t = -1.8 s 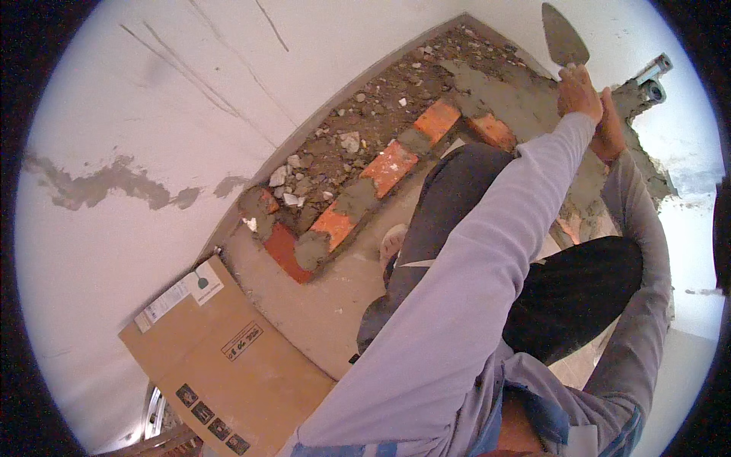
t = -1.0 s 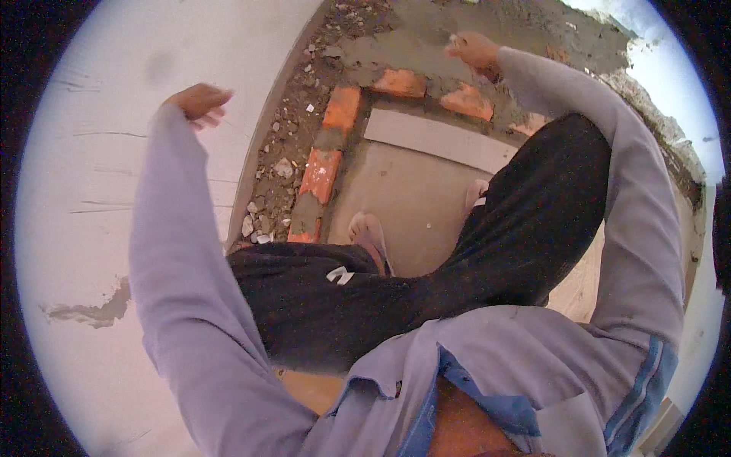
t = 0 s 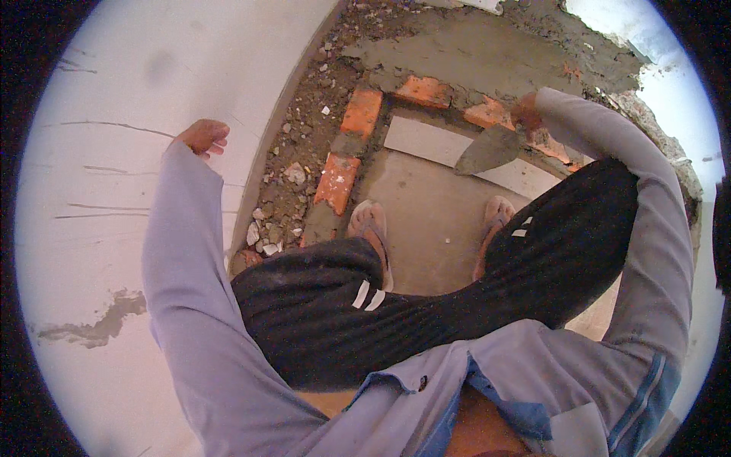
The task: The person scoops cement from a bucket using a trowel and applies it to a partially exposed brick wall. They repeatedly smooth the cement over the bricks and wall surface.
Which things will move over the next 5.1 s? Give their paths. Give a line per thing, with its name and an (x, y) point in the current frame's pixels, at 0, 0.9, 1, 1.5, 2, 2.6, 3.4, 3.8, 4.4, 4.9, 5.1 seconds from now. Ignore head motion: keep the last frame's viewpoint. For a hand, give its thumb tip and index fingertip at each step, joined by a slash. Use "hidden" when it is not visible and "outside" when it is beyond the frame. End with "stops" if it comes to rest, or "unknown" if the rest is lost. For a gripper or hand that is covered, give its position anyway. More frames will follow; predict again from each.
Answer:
pointed metal trowel with wooden handle: (495, 146) (507, 131) (507, 131) (500, 131) (490, 104) (488, 72) (482, 30) (552, 100) (544, 127) (531, 120) (517, 109)
left hand: (227, 127)/(227, 131) (233, 117)/(232, 117) (228, 118)/(227, 119) (216, 135)/(221, 123) (212, 119)/(215, 124) (229, 101)/(234, 93) (228, 114)/(232, 107) (257, 87)/(261, 82) (264, 85)/(268, 78) (247, 90)/(254, 84) (225, 94)/(233, 89)
right hand: (532, 139)/(524, 130) (547, 133)/(533, 116) (543, 135)/(531, 116) (535, 130)/(528, 117) (485, 98)/(480, 82) (419, 84)/(419, 71) (492, 52)/(504, 54) (574, 116)/(576, 111) (569, 128)/(571, 129) (539, 126)/(540, 119) (542, 118)/(540, 107)

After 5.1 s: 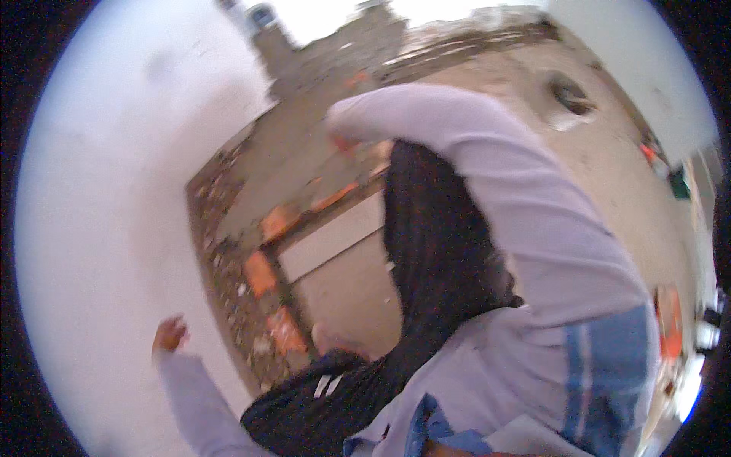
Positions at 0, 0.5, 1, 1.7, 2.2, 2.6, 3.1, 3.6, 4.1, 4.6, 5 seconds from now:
pointed metal trowel with wooden handle: (337, 170) (343, 175) (310, 201) (388, 146) (441, 215) (364, 190) (330, 198) (383, 175) (430, 172) (603, 142) (535, 111)
left hand: (181, 325)/(183, 317) (189, 342)/(189, 334) (190, 381)/(188, 373) (189, 356)/(188, 349) (184, 343)/(184, 336) (183, 298)/(182, 287) (238, 342)/(209, 318) (248, 325)/(235, 315) (216, 283)/(215, 274) (326, 268)/(334, 248) (292, 264)/(297, 248)
right hand: (356, 155)/(351, 147) (363, 158)/(364, 145) (322, 178)/(327, 167) (395, 172)/(404, 172) (460, 237)/(462, 231) (395, 220)/(395, 214) (395, 210)/(397, 204) (424, 209)/(431, 204) (450, 216)/(460, 205) (589, 185)/(594, 177) (536, 168)/(537, 161)

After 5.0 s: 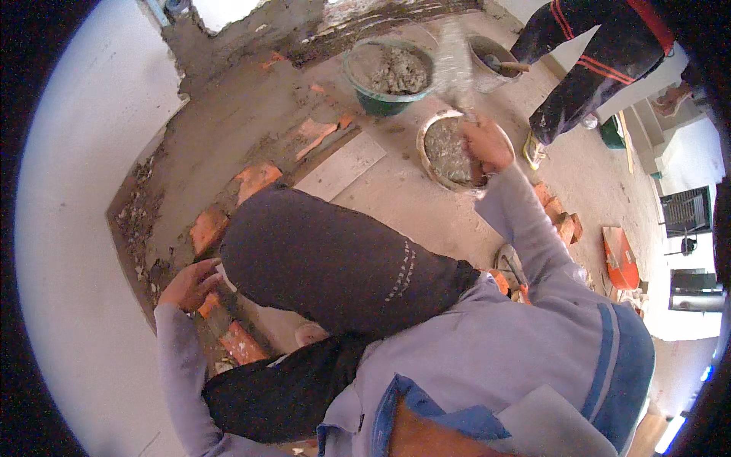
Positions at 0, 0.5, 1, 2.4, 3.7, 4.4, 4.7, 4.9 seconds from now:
pointed metal trowel with wooden handle: (456, 74) (500, 64) (510, 97) (445, 144) (156, 167) (502, 109) (492, 134) (475, 158)
left hand: (223, 285)/(223, 265) (190, 286)/(198, 276) (201, 250)/(201, 246) (201, 278)/(199, 277) (304, 330)/(300, 331) (300, 339)/(296, 314) (285, 325)/(283, 305) (288, 333)/(287, 315)
right hand: (463, 130)/(461, 123) (501, 104)/(500, 109) (513, 137)/(523, 139) (446, 166)/(451, 174) (186, 172)/(180, 166) (538, 133)/(537, 123) (518, 162)/(511, 154) (504, 180)/(502, 172)

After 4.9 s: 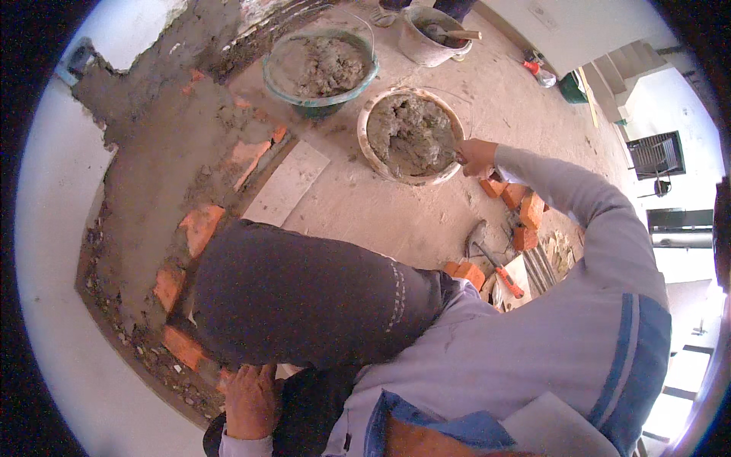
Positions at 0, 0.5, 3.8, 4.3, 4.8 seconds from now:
pointed metal trowel with wooden handle: (435, 151) (421, 154) (430, 106) (427, 145) (424, 154)
left hand: (277, 383)/(271, 366) (271, 364)/(260, 363) (191, 349)/(186, 334) (188, 364)/(183, 347) (179, 357)/(177, 341)
right hand: (470, 172)/(466, 163) (439, 182)/(445, 180) (460, 123)/(456, 120) (452, 160)/(457, 165) (448, 182)/(455, 181)

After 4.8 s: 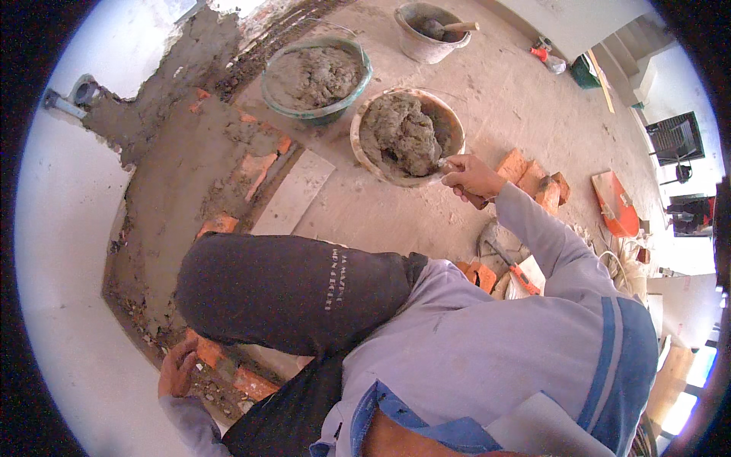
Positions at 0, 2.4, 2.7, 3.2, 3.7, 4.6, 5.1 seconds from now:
pointed metal trowel with wooden handle: (420, 154) (268, 90) (420, 79) (417, 122) (416, 151) (410, 143) (368, 130)
left hand: (194, 357)/(194, 343) (122, 404)/(110, 394) (176, 332)/(173, 316) (205, 362)/(203, 350) (203, 355)/(200, 343) (200, 364)/(197, 350) (127, 408)/(110, 401)
right hand: (447, 182)/(454, 180) (344, 53)/(312, 43) (466, 63)/(464, 64) (472, 127)/(465, 123) (446, 166)/(445, 163) (429, 175)/(436, 172) (411, 160)/(400, 145)

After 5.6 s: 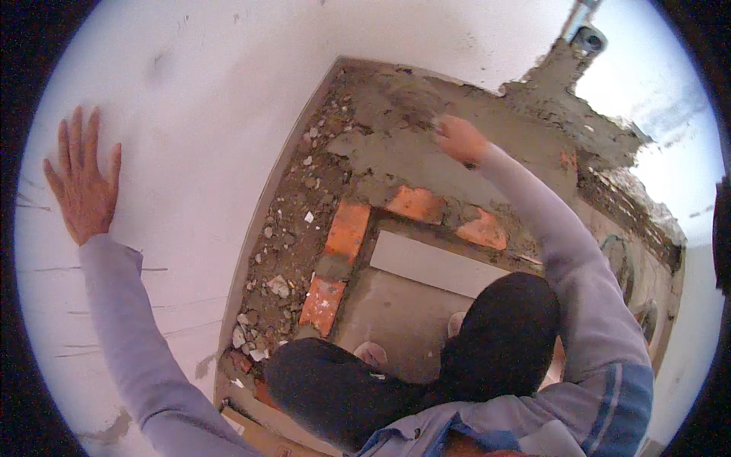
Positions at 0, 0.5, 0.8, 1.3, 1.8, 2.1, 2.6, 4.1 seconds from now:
pointed metal trowel with wooden handle: (418, 107) (437, 125) (622, 276) (588, 356) (613, 331) (580, 358) (573, 365) (585, 366)
left hand: (104, 154)/(93, 116) (126, 136)/(111, 100) unknown
right hand: (440, 135)/(442, 130) (472, 168)/(472, 159) (653, 317)/(655, 296) (587, 379)/(591, 366) (616, 364)/(619, 354) (579, 386)/(583, 379) (570, 388)/(570, 385) (575, 411)/(577, 399)

